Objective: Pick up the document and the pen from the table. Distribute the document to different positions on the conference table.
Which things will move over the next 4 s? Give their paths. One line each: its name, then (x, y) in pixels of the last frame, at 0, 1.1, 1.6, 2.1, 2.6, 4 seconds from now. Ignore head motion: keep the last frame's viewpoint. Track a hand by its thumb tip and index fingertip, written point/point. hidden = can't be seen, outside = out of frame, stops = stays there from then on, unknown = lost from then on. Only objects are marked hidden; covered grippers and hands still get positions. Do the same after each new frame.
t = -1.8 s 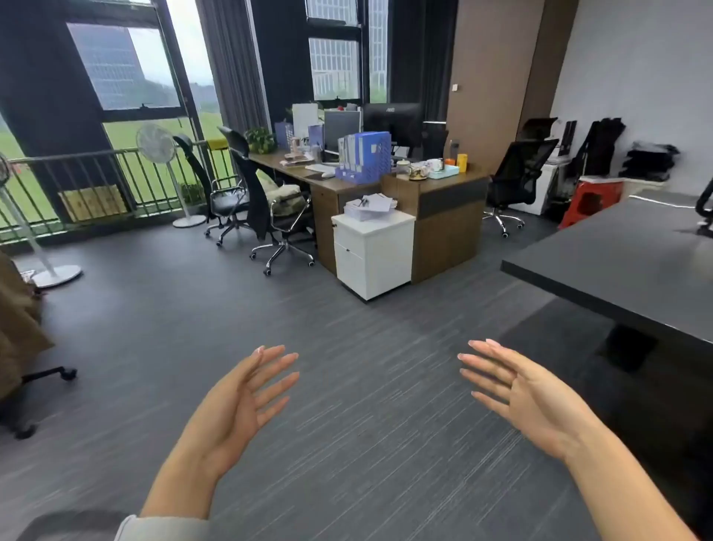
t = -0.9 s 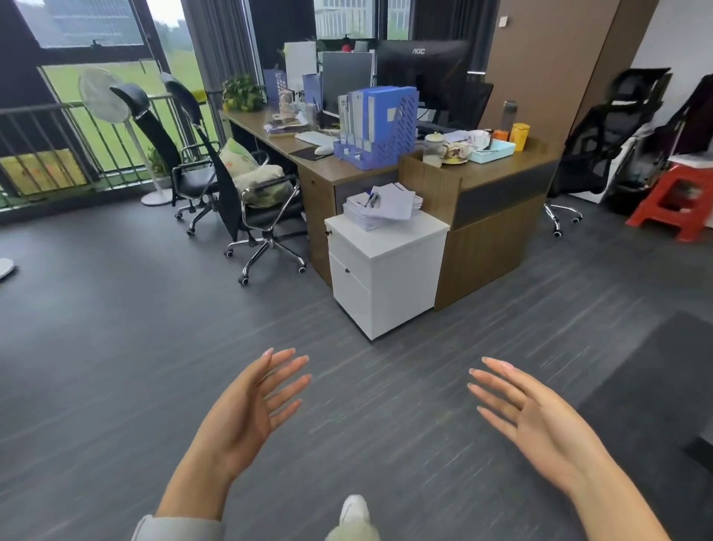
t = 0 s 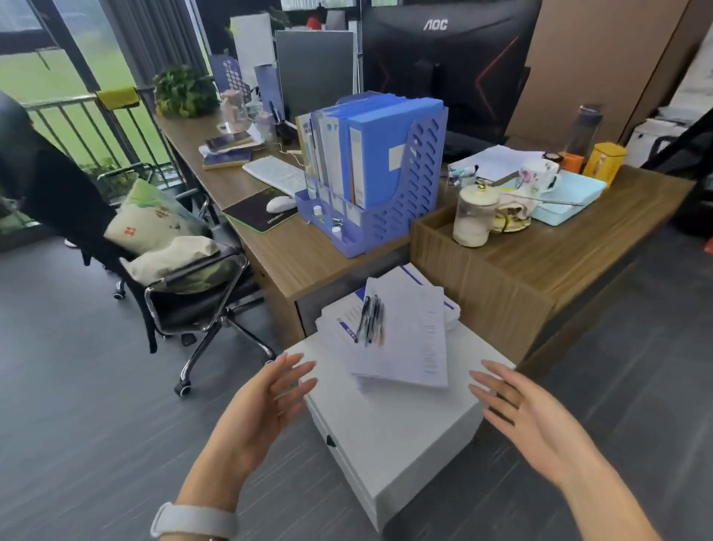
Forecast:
stack of white documents: (401, 332) (404, 328) (422, 333) outside hidden hidden
bunch of pens: (370, 319) (370, 313) (361, 311) (547, 415) hidden hidden
left hand: (287, 356)/(308, 355) (373, 332)/(360, 315) (368, 311)/(368, 310) (582, 485)/(587, 448) unknown
right hand: (497, 369)/(479, 360) (430, 327)/(426, 328) (454, 343)/(453, 342) outside unknown

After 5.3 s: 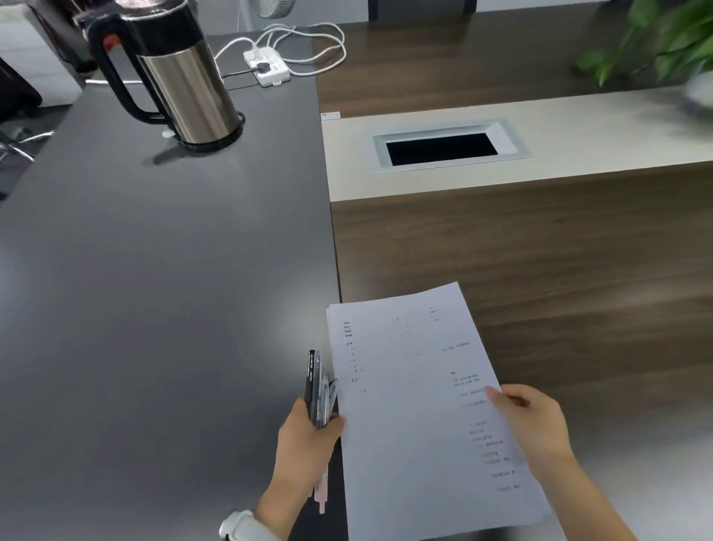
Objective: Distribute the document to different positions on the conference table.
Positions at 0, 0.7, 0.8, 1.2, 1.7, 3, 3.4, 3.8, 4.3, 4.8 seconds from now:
stack of white documents: (426, 407) (384, 345) stops
bunch of pens: (320, 407) (511, 335) (533, 326) (601, 314) (609, 307) (527, 366) (554, 364) (556, 364) (563, 349) (469, 343)
sheet with sparse printed text: hidden (581, 362) (586, 354) (678, 341) (690, 338) stops
blank white sheet: hidden hidden hidden hidden hidden (511, 347) (553, 356) stops
left hand: (338, 420)/(329, 417) (526, 352)/(510, 317) (545, 349)/(525, 310) (612, 336)/(591, 301) (618, 324)/(602, 294) (534, 401)/(520, 336) (560, 398)/(545, 333) (562, 395)/(547, 331) (602, 374)/(565, 340) (499, 327)/(503, 325)
right hand: (488, 391)/(486, 396) (644, 337)/(638, 343) (662, 329)/(658, 333) (646, 336)/(661, 323) (652, 334)/(673, 326) (574, 352)/(574, 362) (642, 349)/(658, 334) (642, 346)/(660, 333) (630, 326)/(644, 322) (485, 360)/(478, 352)

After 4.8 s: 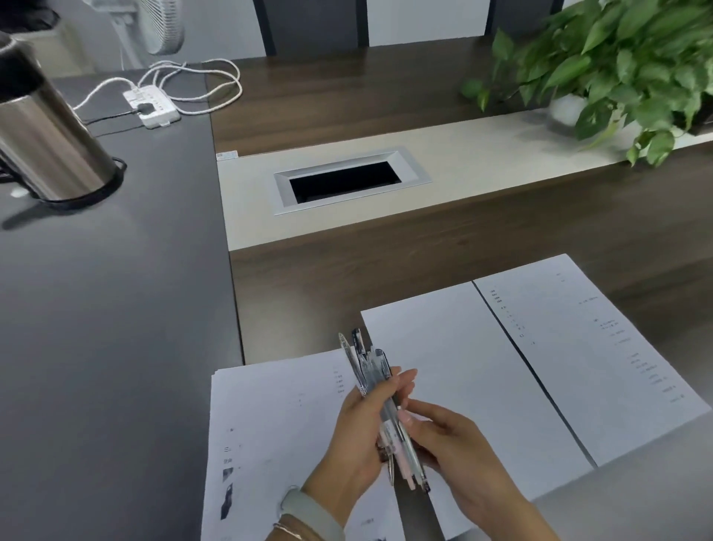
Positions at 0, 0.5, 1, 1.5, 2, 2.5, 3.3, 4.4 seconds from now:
stack of white documents: (284, 446) (284, 446) (284, 446) (314, 481) (313, 488) (316, 496) hidden outside
bunch of pens: (379, 399) (280, 423) (222, 445) (180, 488) (176, 489) (156, 520) hidden outside
black gel pen: hidden (412, 382) (418, 405) (418, 405) (418, 405) (418, 405) (418, 405) hidden
left hand: (405, 377)/(412, 371) (303, 398)/(302, 399) (244, 423)/(244, 440) (203, 484)/(189, 509) (197, 486)/(190, 502) (187, 503)/(187, 509) unknown
right hand: (396, 416)/(390, 405) (421, 393)/(421, 387) (382, 446)/(386, 425) (352, 478)/(371, 473) (356, 491)/(351, 484) (355, 528)/(344, 512) unknown

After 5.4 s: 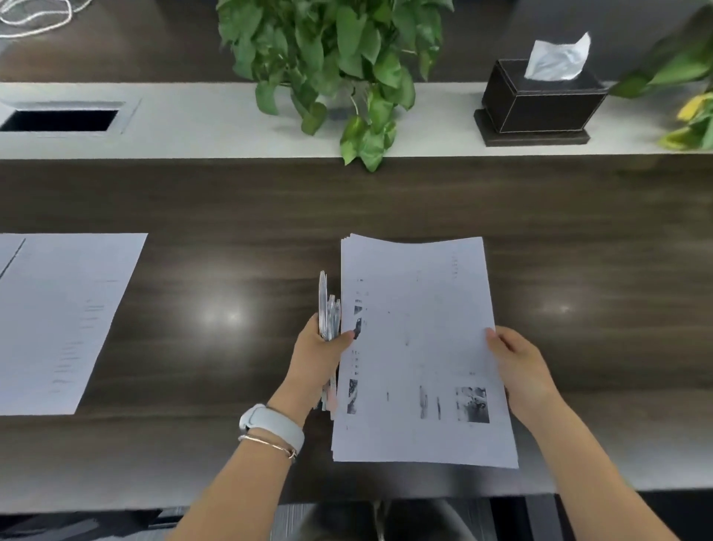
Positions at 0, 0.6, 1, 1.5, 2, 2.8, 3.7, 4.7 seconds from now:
stack of white documents: (420, 346) (470, 341) (481, 346) (452, 319) stops
bunch of pens: (329, 326) (395, 321) (402, 315) (553, 306) (655, 302) (599, 284) (441, 304) (621, 314)
sheet printed with dark pictures: hidden hidden (482, 345) (567, 333) (686, 312) outside stops
blank white sheet: hidden hidden hidden hidden hidden hidden (470, 326) (598, 304)
left hand: (355, 330)/(345, 314) (411, 325)/(405, 316) (411, 320)/(414, 319) (569, 323)/(545, 286) (668, 320)/(639, 276) (609, 295)/(590, 267) (460, 315)/(429, 280) (634, 332)/(599, 284)
right hand: (488, 331)/(472, 334) (528, 320)/(538, 323) (551, 323)/(548, 327) (653, 298)/(643, 301) (691, 295)/(697, 279) (629, 308)/(640, 294) (528, 328)/(532, 341) (687, 299)/(699, 285)

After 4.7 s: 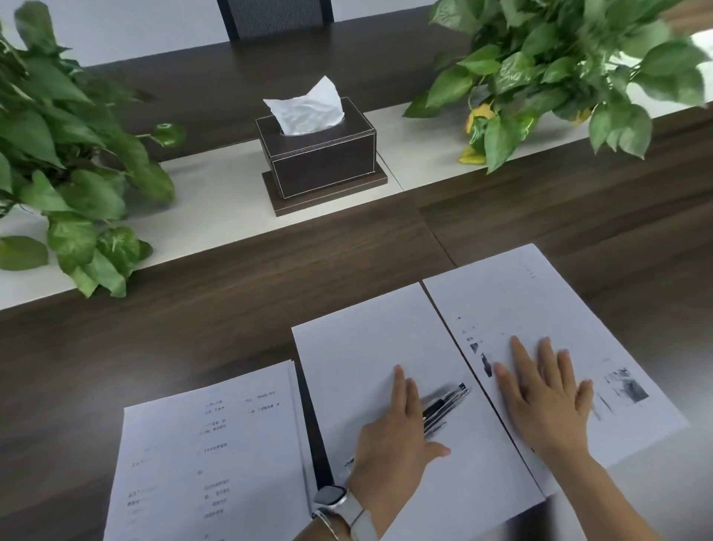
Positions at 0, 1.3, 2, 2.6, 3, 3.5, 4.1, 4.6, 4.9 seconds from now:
stack of white documents: (212, 463) (212, 463) (212, 463) (212, 463) (223, 539) outside outside hidden hidden
bunch of pens: (435, 413) (318, 444) (197, 488) (118, 525) outside outside outside hidden hidden
clear pen with green accent: hidden hidden (344, 409) (335, 417) (348, 431) stops
left hand: (449, 439)/(410, 372) (344, 415)/(353, 396) (220, 456)/(229, 455) (146, 489)/(161, 516) (104, 535)/outside outside outside unknown
right hand: (502, 365)/(515, 335) (343, 452)/(319, 459) (362, 440)/(360, 429) (334, 481)/(344, 445) (278, 534)/(306, 508) (267, 537)/(262, 526) outside unknown

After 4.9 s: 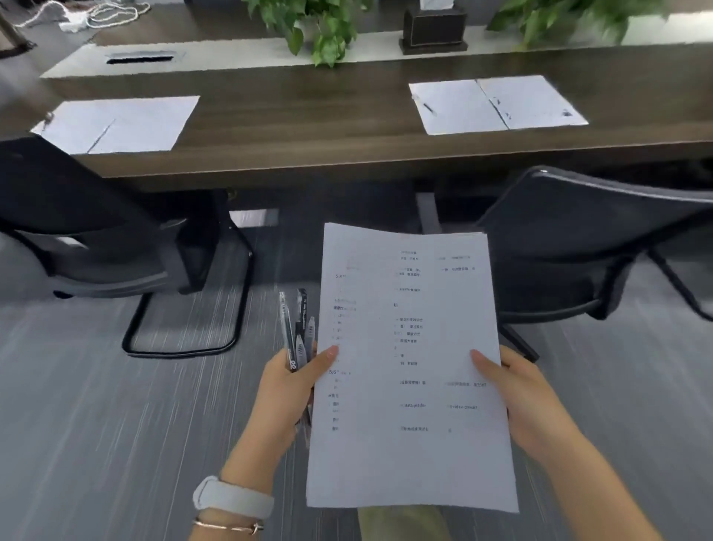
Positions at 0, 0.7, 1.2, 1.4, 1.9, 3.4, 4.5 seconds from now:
stack of white documents: (409, 363) outside outside outside outside outside outside
bunch of pens: (299, 346) outside outside outside outside outside outside
left hand: (335, 350)/(337, 346) outside outside outside outside outside outside
right hand: (472, 354)/(457, 346) outside outside outside outside outside outside

